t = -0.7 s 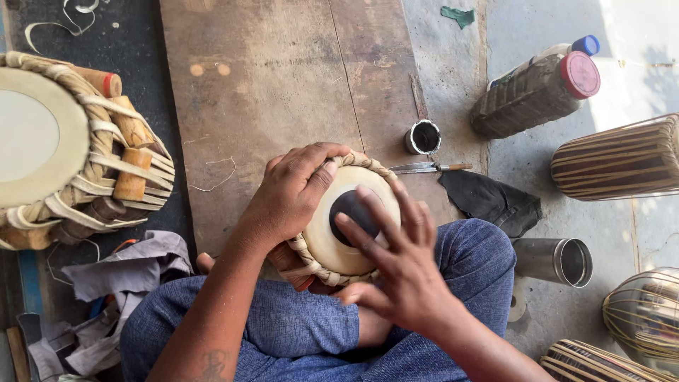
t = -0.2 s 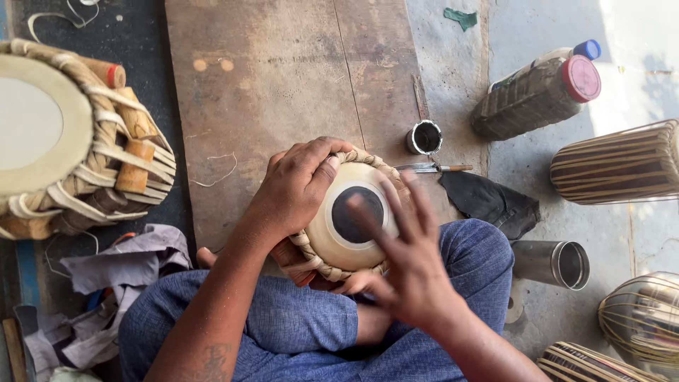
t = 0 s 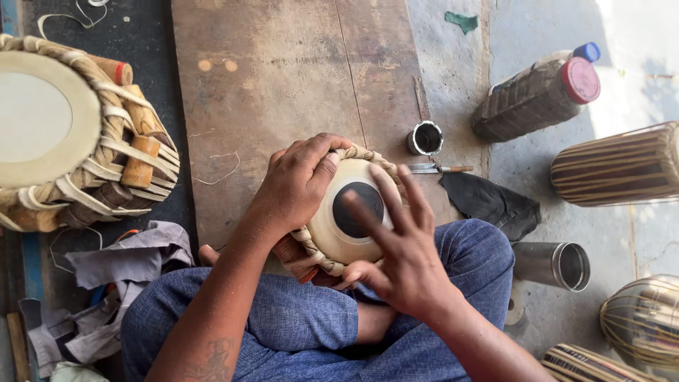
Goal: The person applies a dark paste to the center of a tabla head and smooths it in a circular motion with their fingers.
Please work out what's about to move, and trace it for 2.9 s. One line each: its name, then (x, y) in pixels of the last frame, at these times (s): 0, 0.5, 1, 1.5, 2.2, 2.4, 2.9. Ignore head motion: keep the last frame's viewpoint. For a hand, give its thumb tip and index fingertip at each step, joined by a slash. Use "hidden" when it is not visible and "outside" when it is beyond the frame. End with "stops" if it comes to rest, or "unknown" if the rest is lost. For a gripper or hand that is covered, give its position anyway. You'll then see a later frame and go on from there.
left hand: (335, 157)/(346, 145) (333, 159)/(344, 145) (328, 157)/(334, 147) (328, 153)/(327, 149) (335, 157)/(347, 141) stops
right hand: (341, 273)/(352, 194) (335, 285)/(349, 203) (342, 293)/(351, 208) (347, 291)/(352, 211) (371, 282)/(375, 210) (368, 280)/(374, 206) (365, 275)/(370, 207)

